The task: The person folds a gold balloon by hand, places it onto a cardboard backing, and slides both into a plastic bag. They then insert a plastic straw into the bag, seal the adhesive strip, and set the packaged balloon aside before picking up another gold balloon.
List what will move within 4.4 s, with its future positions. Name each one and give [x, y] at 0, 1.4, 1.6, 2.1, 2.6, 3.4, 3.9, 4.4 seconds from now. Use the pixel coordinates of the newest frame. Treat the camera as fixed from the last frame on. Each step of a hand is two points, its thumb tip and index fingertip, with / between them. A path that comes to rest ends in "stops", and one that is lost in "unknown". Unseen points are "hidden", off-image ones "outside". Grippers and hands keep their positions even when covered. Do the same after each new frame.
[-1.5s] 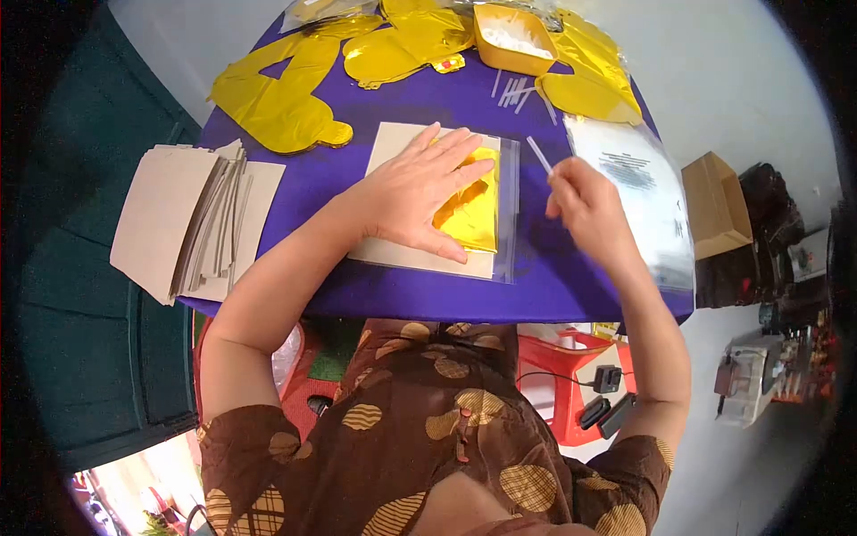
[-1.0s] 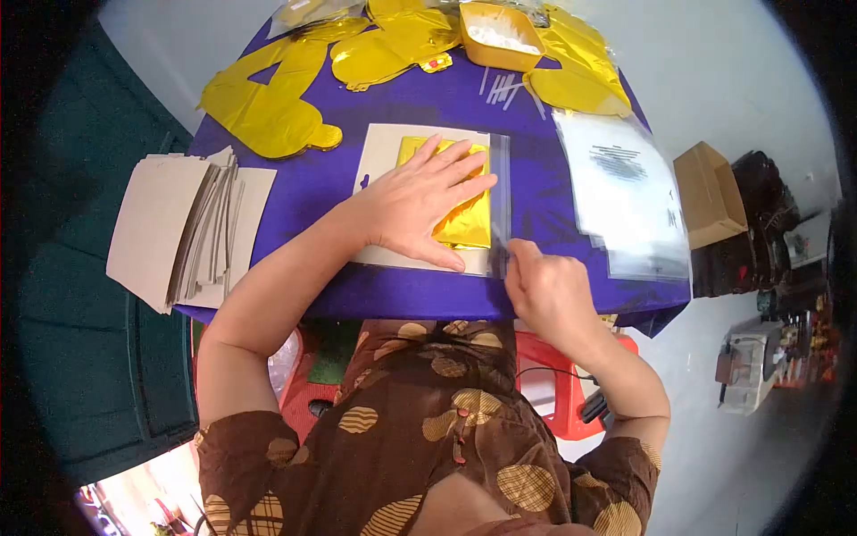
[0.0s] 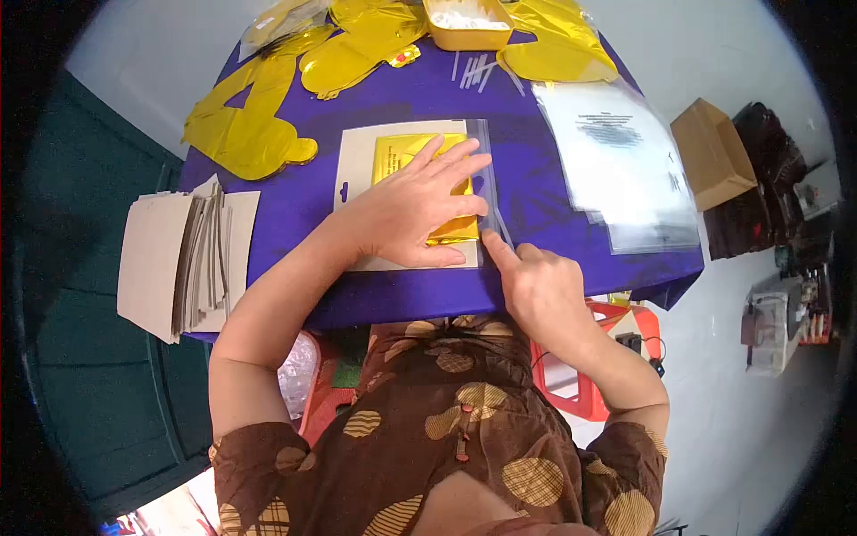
translucent plastic straw: [501, 225] [503, 252] [505, 246] [482, 251] [463, 244] stops
right hand: [514, 270]/[495, 232] [531, 261]/[529, 253] [539, 256]/[534, 248] [510, 253]/[512, 249] [488, 248]/[497, 241] [488, 250]/[496, 244] stops

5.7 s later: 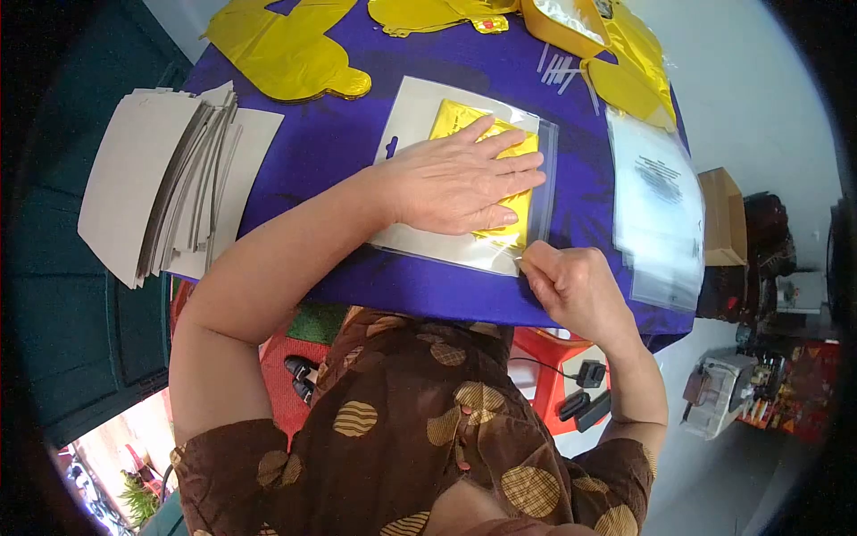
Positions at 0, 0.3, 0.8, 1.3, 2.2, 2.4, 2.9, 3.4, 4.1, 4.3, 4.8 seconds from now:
translucent plastic straw: [503, 251] [505, 251] [509, 255] [515, 254] [515, 254] [513, 254] [518, 263] [515, 258] [521, 259] [520, 259] [513, 259]
right hand: [528, 269]/[537, 269] [527, 269]/[537, 269] [533, 273]/[535, 274] [531, 269]/[541, 273] [536, 273]/[544, 279] [536, 267]/[544, 273] [540, 279]/[549, 284] [541, 278]/[544, 282] [549, 275]/[559, 279] [544, 274]/[553, 278] [532, 273]/[546, 286]

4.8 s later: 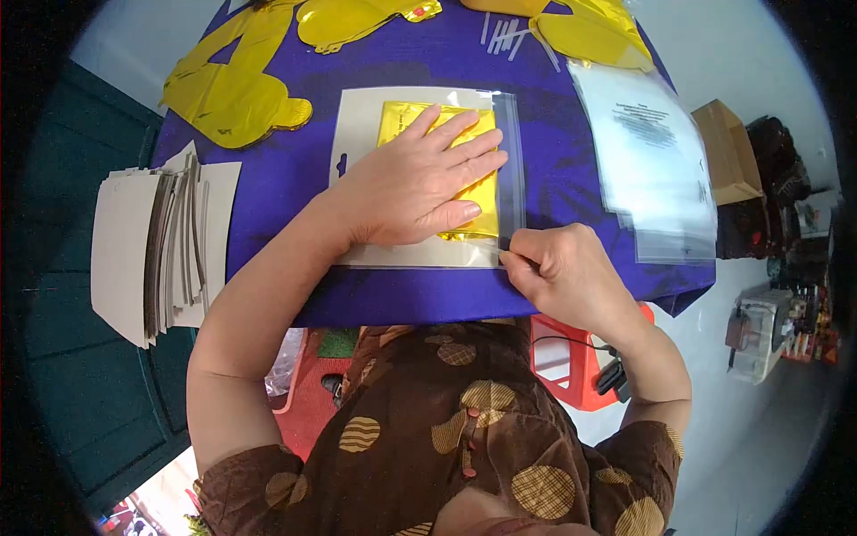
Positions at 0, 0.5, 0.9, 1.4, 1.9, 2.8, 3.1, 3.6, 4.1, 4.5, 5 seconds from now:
translucent plastic straw: [486, 249] [489, 251] [483, 247] [482, 247] [509, 245] [563, 240] [480, 285] [490, 288] [561, 138] [530, 115] [519, 114]
right hand: [509, 260]/[529, 271] [519, 258]/[528, 260] [509, 259]/[520, 267] [508, 257]/[518, 267] [502, 256]/[515, 266] [579, 262]/[595, 262] [506, 285]/[523, 271] [514, 285]/[527, 275] [587, 167]/[584, 168] [568, 138]/[571, 144] [558, 135]/[559, 140]

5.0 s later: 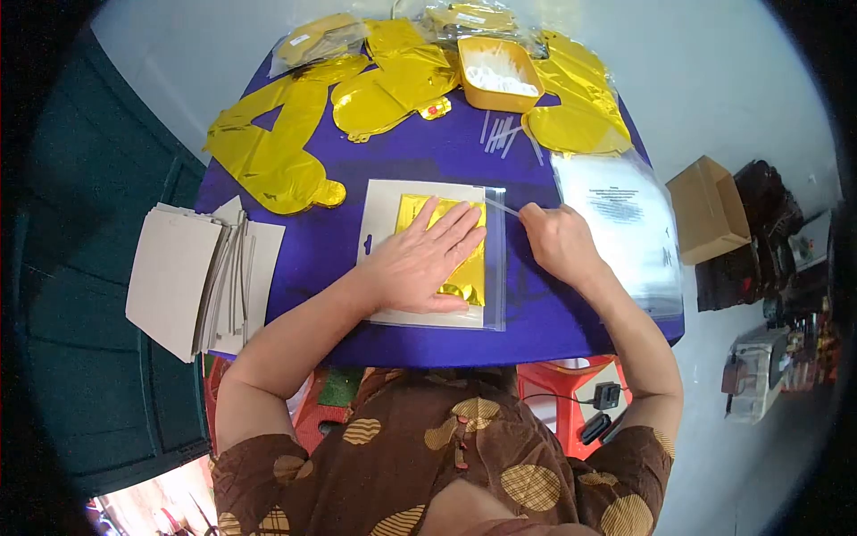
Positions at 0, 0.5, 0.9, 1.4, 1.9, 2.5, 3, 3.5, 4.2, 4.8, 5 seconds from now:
clear bag with cardboard and folded gold balloon: [433, 252] [433, 252] [433, 252] [433, 252] [433, 252] [434, 298] [448, 349] [454, 372] [440, 399] stops
translucent plastic straw: [505, 208] [504, 206] [487, 199] [469, 197] [469, 200] hidden hidden hidden hidden hidden hidden
right hand: [534, 224]/[535, 228] [530, 216]/[531, 217] [510, 201]/[510, 197] [500, 203]/[492, 177] [507, 212]/[512, 171] [504, 405]/[514, 419] [516, 373]/[503, 363] [519, 381]/[505, 381] [502, 403]/[492, 405] [499, 396]/[500, 409] [498, 400]/[504, 411]

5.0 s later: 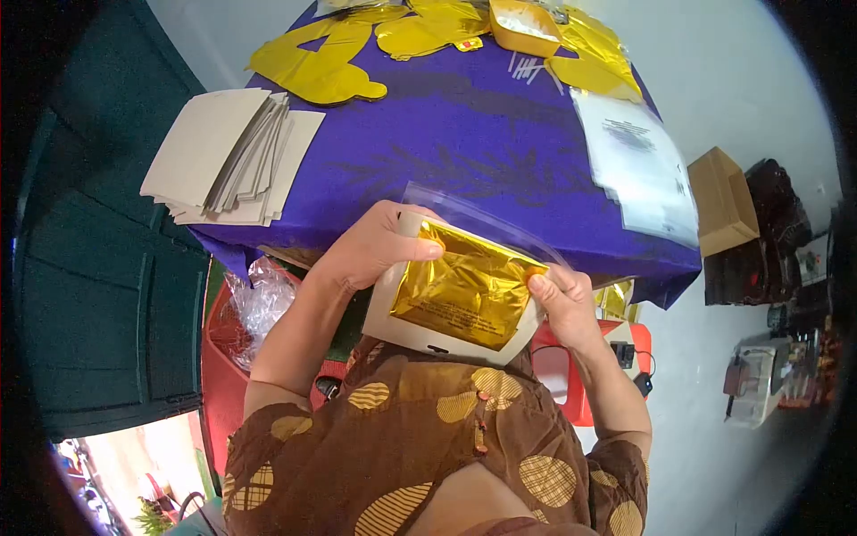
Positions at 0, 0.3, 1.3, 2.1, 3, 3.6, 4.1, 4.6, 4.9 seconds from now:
clear bag with cardboard and folded gold balloon: [461, 283] [463, 281] [465, 284] [478, 284] [488, 279] [459, 224] [494, 287] [491, 290] [491, 294]
thin clear adhesive liner strip: hidden hidden hidden [489, 199] [502, 183] hidden hidden hidden hidden
left hand: [440, 255]/[448, 240] [445, 247]/[451, 236] [477, 248]/[489, 229] [498, 255]/[519, 231] [498, 249]/[519, 221] [413, 186]/[424, 158] [468, 250]/[478, 227] [466, 254]/[476, 231] [459, 241]/[474, 225]
right hand: [531, 277]/[535, 299] [538, 274]/[528, 293] [480, 215]/[486, 202] [518, 209]/[518, 196] [522, 180]/[519, 177] [731, 214]/[727, 214] [581, 234]/[559, 244] [572, 261]/[555, 250] [564, 266]/[549, 250]

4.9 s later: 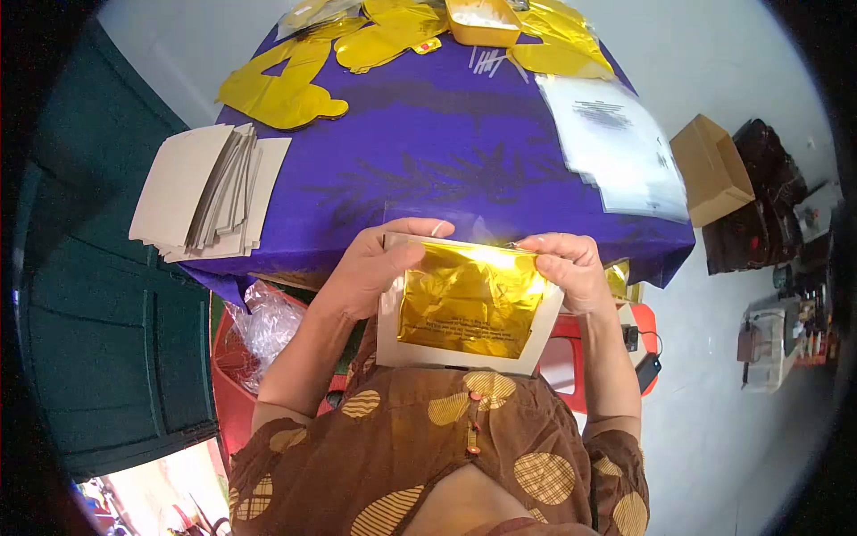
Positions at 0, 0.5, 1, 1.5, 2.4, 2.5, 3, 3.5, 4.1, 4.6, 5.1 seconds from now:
clear bag with cardboard and folded gold balloon: [467, 297] [462, 313] [457, 309] [482, 297] [701, 256] [685, 272] hidden hidden hidden hidden hidden
thin clear adhesive liner strip: hidden hidden hidden hidden hidden hidden [558, 235] [360, 249] hidden hidden hidden
left hand: [423, 251]/[441, 231] [396, 246]/[412, 252] [406, 262]/[413, 235] [436, 237]/[457, 208] [366, 158]/[381, 163] [364, 158]/[379, 163] [505, 258]/[507, 193] [339, 297]/[346, 300] [257, 329]/[251, 336] [269, 222]/[276, 199] [288, 138]/[288, 121]
right hand: [538, 262]/[521, 247] [551, 292]/[543, 300] [617, 262]/[606, 279] [563, 288]/[545, 291] [709, 270]/[700, 275] [697, 270]/[687, 275] [670, 196]/[599, 198] [360, 200]/[341, 193] [336, 148]/[327, 138] [310, 118]/[310, 114] [302, 113]/[321, 107]

